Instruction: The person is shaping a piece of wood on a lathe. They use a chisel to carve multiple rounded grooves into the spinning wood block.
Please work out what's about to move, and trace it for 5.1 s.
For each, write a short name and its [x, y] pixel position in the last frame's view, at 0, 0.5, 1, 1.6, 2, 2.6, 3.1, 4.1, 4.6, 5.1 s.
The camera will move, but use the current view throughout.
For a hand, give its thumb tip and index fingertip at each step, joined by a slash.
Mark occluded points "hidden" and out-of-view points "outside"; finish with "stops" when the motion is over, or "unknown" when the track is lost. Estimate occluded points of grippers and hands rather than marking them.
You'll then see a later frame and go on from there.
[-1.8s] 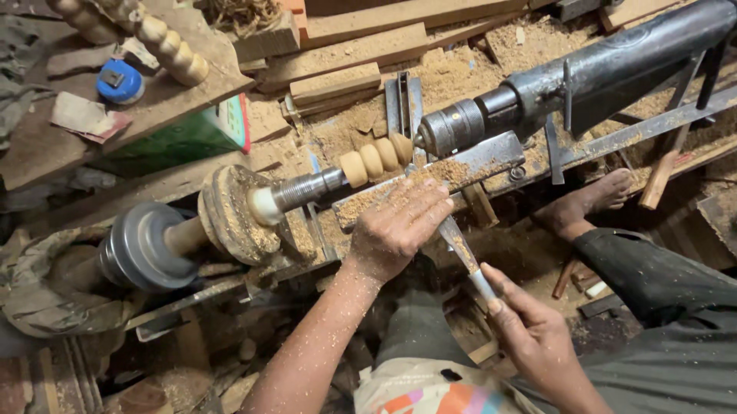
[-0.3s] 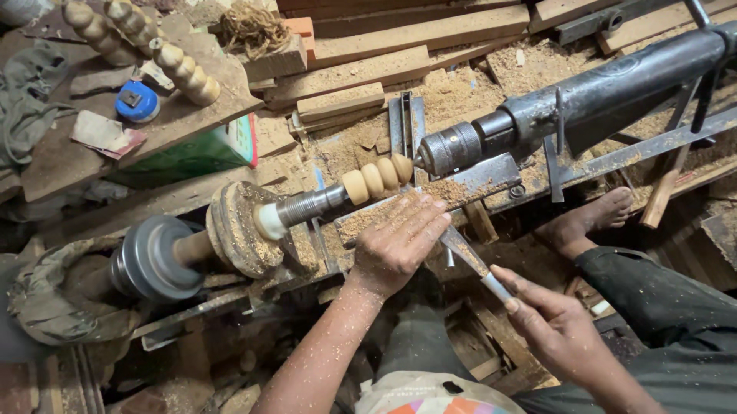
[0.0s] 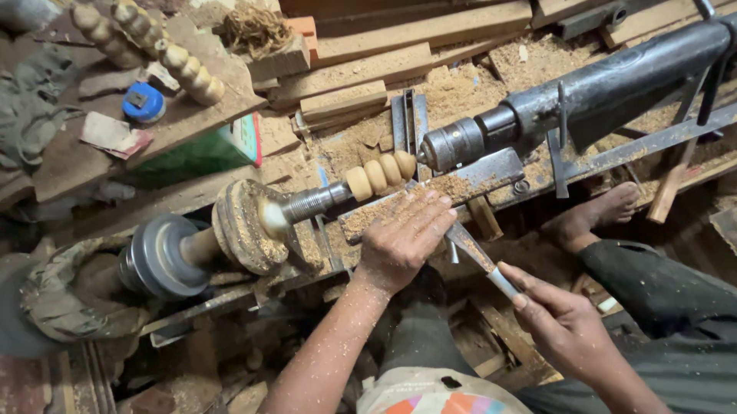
right hand: [517, 303]/[503, 271] [506, 317]/[498, 284] [498, 320]/[494, 285] [509, 320]/[502, 279] [539, 302]/[515, 263] [528, 308]/[510, 270] [517, 309]/[501, 273] [532, 295]/[522, 264] [528, 297]/[519, 265] [523, 300]/[516, 268]

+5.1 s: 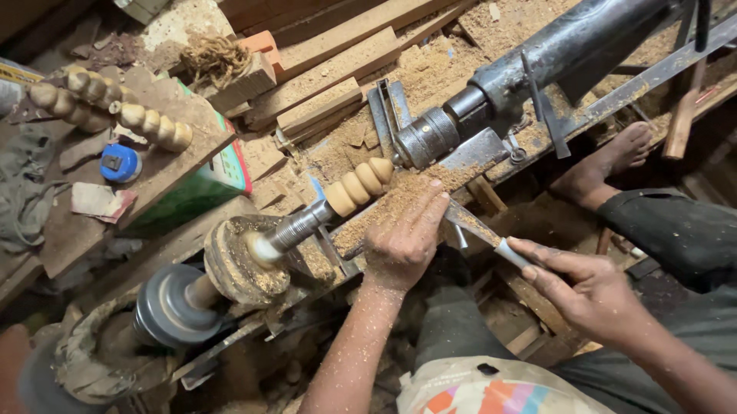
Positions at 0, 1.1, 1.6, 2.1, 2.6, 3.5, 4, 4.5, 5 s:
wide chisel with pale metal handle: [470, 223] [462, 235] [501, 235] [463, 220] [450, 218] stops
flat dark steel chisel: [554, 127] [554, 127] [554, 127] [554, 127] [555, 119] [410, 298] [395, 274] [392, 273] [387, 273]
left hand: [428, 213]/[443, 195] [420, 222]/[432, 206] [461, 329]/[469, 291] [427, 341]/[432, 300] [428, 346]/[430, 306] [405, 277]/[412, 256] [390, 259]/[391, 237] stops
right hand: [529, 277]/[518, 246] [522, 285]/[510, 254] [530, 288]/[538, 282] [475, 228]/[483, 226] [556, 153]/[559, 145] [438, 308]/[425, 272] [424, 286]/[416, 249] [423, 287]/[416, 250] [417, 288]/[408, 249]

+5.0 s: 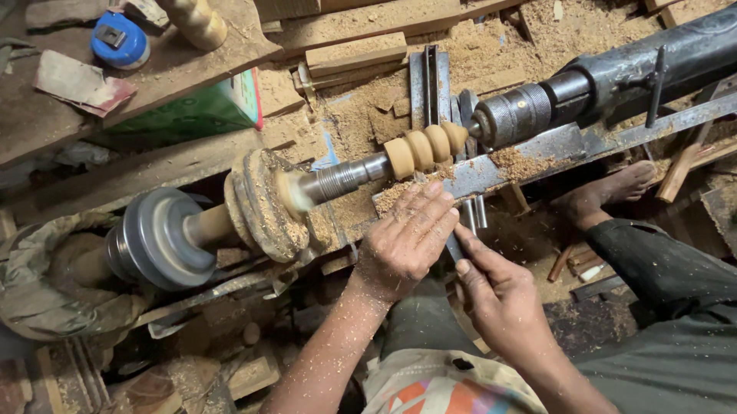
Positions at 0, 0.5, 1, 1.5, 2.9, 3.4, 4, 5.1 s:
flat dark steel chisel: [453, 244] [448, 244] [449, 246] [463, 242] [464, 243] [462, 239] [470, 239] [466, 233]
right hand: [458, 267]/[451, 225] [450, 264]/[450, 223] [449, 266]/[450, 224] [467, 267]/[464, 229] [462, 265]/[462, 225] [465, 264]/[464, 225] [474, 261]/[467, 225] [472, 258]/[469, 224]

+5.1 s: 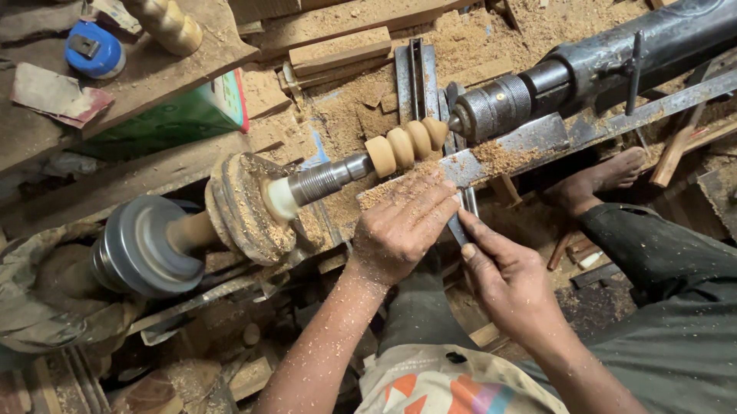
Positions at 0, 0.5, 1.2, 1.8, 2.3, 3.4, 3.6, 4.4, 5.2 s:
flat dark steel chisel: [456, 228] [454, 231] [467, 228] [464, 229] [464, 231] [470, 223] [471, 221] [467, 223] [462, 226]
left hand: [440, 218]/[452, 194] [442, 216]/[456, 194] [453, 216]/[464, 194] stops
right hand: [466, 252]/[462, 217] [456, 255]/[456, 213] [472, 250]/[468, 215] [467, 251]/[467, 215] [466, 252]/[466, 213] [480, 247]/[473, 212] [480, 244]/[474, 209] [476, 244]/[473, 210] [464, 248]/[463, 210]

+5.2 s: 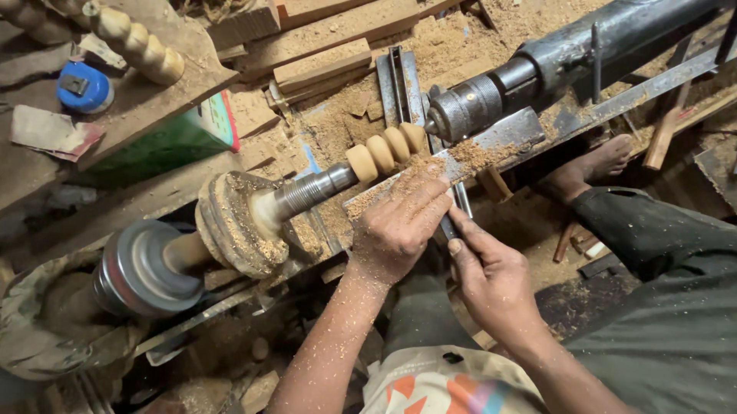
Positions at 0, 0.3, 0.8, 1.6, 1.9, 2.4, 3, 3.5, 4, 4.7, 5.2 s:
left hand: [433, 213]/[444, 195] [434, 213]/[445, 194] [435, 210]/[446, 190] [441, 206]/[452, 188] [442, 203]/[453, 184] [442, 201]/[451, 181] [443, 195]/[453, 177] stops
right hand: [452, 246]/[448, 210] [454, 245]/[451, 208] [463, 240]/[457, 207] [465, 244]/[459, 209] [464, 241]/[458, 205] [456, 240]/[453, 203] [458, 240]/[452, 203] [459, 238]/[454, 199] [456, 238]/[451, 199] [469, 239]/[461, 200] [459, 240]/[456, 200]

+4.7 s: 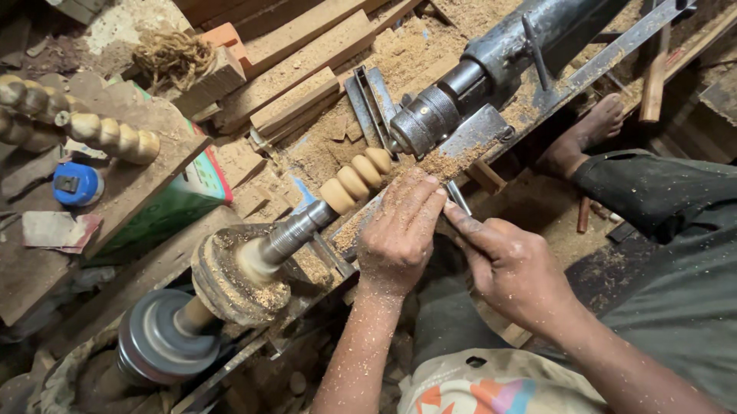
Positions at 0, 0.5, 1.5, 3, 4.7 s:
flat dark steel chisel: [442, 224] [438, 226] [446, 230] [437, 249] [434, 223]
left hand: [433, 206]/[438, 189] [429, 205]/[436, 189] [434, 214]/[441, 197] [431, 259]/[435, 233] [405, 236]/[420, 202]
right hand: [465, 244]/[448, 208] [454, 248]/[442, 209] [464, 253]/[452, 216] [442, 263]/[424, 248] [448, 237]/[439, 251]

